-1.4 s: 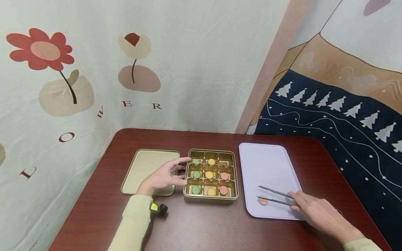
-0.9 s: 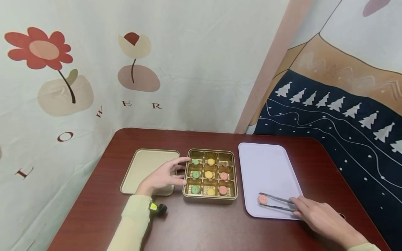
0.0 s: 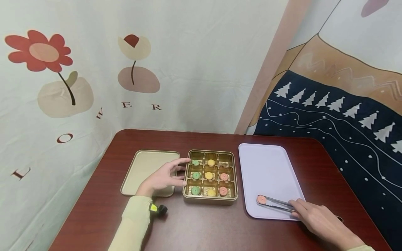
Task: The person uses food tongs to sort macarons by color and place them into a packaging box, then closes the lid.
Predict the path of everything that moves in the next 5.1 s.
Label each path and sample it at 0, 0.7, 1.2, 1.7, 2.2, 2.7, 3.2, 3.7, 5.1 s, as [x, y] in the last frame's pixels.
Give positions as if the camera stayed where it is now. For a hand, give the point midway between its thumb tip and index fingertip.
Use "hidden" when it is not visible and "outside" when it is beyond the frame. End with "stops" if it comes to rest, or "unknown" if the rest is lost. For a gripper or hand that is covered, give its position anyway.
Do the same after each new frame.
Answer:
metal food tongs: [288, 206] [289, 201] [293, 184] [292, 177] [264, 166] [251, 163] [251, 162] [258, 163] [322, 177]
pink macaron: [261, 199] [263, 190] [265, 169] [263, 163] [239, 159] [225, 158] [225, 164] stops
right hand: [285, 212] [285, 205] [289, 184] [285, 177] [261, 169] [247, 166] [248, 166] [255, 166] [320, 181]

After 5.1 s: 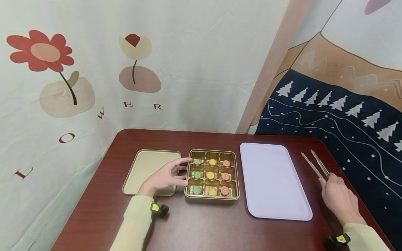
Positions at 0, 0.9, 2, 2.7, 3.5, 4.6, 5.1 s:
metal food tongs: [324, 176] [326, 182] [325, 182] [333, 194] stops
right hand: [322, 181] [326, 190] [324, 188] [307, 164] [233, 147] [175, 160] [175, 162]

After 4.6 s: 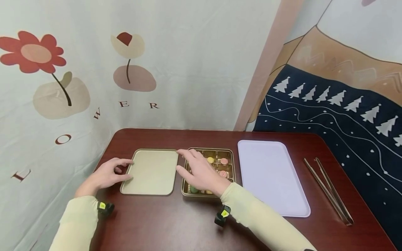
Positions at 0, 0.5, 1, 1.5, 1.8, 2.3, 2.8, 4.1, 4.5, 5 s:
square gold tin lid: [150, 172] [150, 171] [148, 172] [145, 166] [145, 158] [168, 159] [191, 160] [213, 163] [214, 157] [214, 148]
left hand: [127, 171] [127, 169] [125, 168] [118, 162] [117, 154] [141, 153] [163, 155] [181, 156] [180, 155] [182, 148]
right hand: [171, 159] [170, 161] [171, 161] [172, 160] [173, 157] [186, 154] [211, 154] [234, 156] [234, 160] [234, 152]

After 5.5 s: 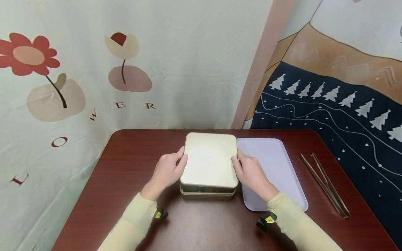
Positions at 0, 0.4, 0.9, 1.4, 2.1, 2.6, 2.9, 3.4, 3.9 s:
square gold tin lid: [210, 160] [210, 166] [208, 169] stops
left hand: [180, 151] [181, 158] [180, 160] [179, 162] [188, 151] [197, 155] [196, 156] [200, 162] [199, 170]
right hand: [228, 156] [228, 165] [226, 168] [225, 166] [217, 153] [209, 156] unknown

